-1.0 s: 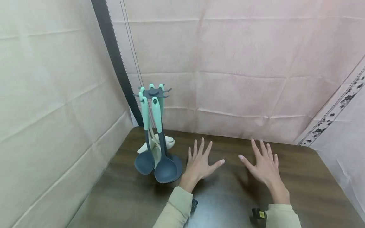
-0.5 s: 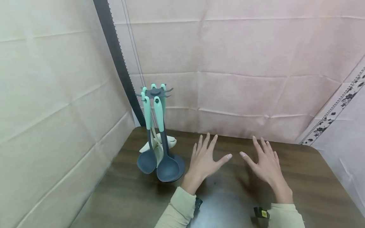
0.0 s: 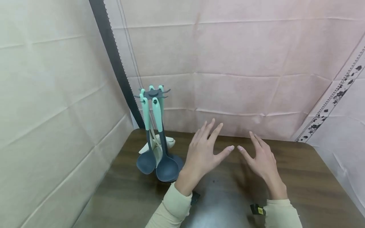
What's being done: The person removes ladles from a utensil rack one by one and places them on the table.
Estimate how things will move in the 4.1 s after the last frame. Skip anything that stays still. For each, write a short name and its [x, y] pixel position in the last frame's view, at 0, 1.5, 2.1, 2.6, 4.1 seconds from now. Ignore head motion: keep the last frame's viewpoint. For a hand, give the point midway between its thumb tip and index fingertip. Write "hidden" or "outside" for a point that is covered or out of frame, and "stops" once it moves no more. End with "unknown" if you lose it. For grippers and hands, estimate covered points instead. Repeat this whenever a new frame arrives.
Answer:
dark grey rotating utensil rack: [162, 134] [162, 134] [166, 151] [167, 154] [156, 134]
left hand: [226, 135] [162, 91] [162, 93] [165, 92] [151, 92]
right hand: [244, 140] [207, 129] [190, 124] [186, 129] [178, 132]

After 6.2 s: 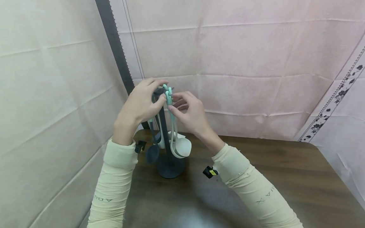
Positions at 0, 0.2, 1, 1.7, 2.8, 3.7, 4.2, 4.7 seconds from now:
white ladle with mint handle: [175, 126] [175, 126] [176, 126] [184, 127] [195, 128] [213, 131] [217, 134] [222, 135]
left hand: [165, 88] [167, 88] [167, 88] [166, 89] [173, 87] [170, 88] stops
right hand: [168, 102] [167, 102] [171, 100] [176, 99] [185, 101] [202, 102] [207, 103] [211, 104]

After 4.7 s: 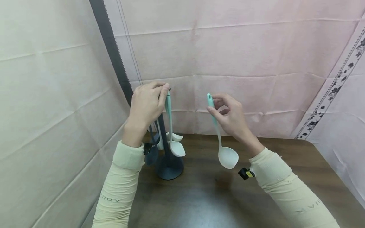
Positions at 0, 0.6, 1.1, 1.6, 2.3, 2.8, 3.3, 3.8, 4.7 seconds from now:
white ladle with mint handle: [218, 134] [226, 136] [235, 138] [244, 144] [256, 148] [266, 154] [274, 160] [281, 168] [299, 179]
right hand: [207, 103] [214, 105] [226, 107] [235, 112] [245, 115] [254, 119] [264, 125] [268, 132] [285, 145]

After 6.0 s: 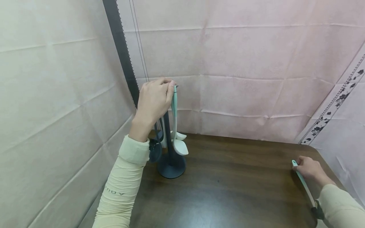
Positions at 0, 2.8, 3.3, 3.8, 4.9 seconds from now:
left hand: [171, 91] [178, 88] [177, 88] [172, 90] [165, 88]

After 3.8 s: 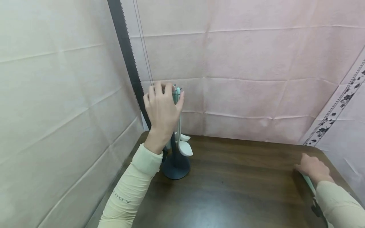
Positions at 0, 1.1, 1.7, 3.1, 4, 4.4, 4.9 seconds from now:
dark grey rotating utensil rack: [173, 138] [172, 137] [172, 136] [166, 130] stops
white ladle with mint handle: [180, 126] [180, 126] [180, 126] [171, 128] [168, 128] stops
left hand: [176, 91] [170, 89] [171, 89] [164, 88] [161, 87] [161, 82] [161, 83]
right hand: [298, 161] [249, 136] [229, 131] [211, 125] [191, 113] [183, 108] [171, 102]

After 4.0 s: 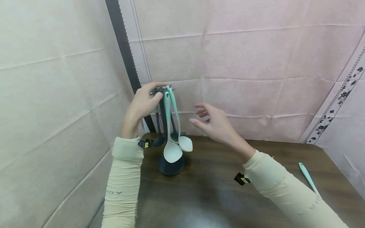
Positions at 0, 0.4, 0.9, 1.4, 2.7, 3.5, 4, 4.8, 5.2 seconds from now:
white ladle with mint handle: [169, 129] [168, 128] [168, 128] [166, 128] [175, 130] [176, 130] [183, 130] [195, 127] [203, 127]
right hand: [191, 113] [182, 109] [171, 102] [164, 103] [167, 106] [169, 103] [174, 104] [189, 101] [198, 98]

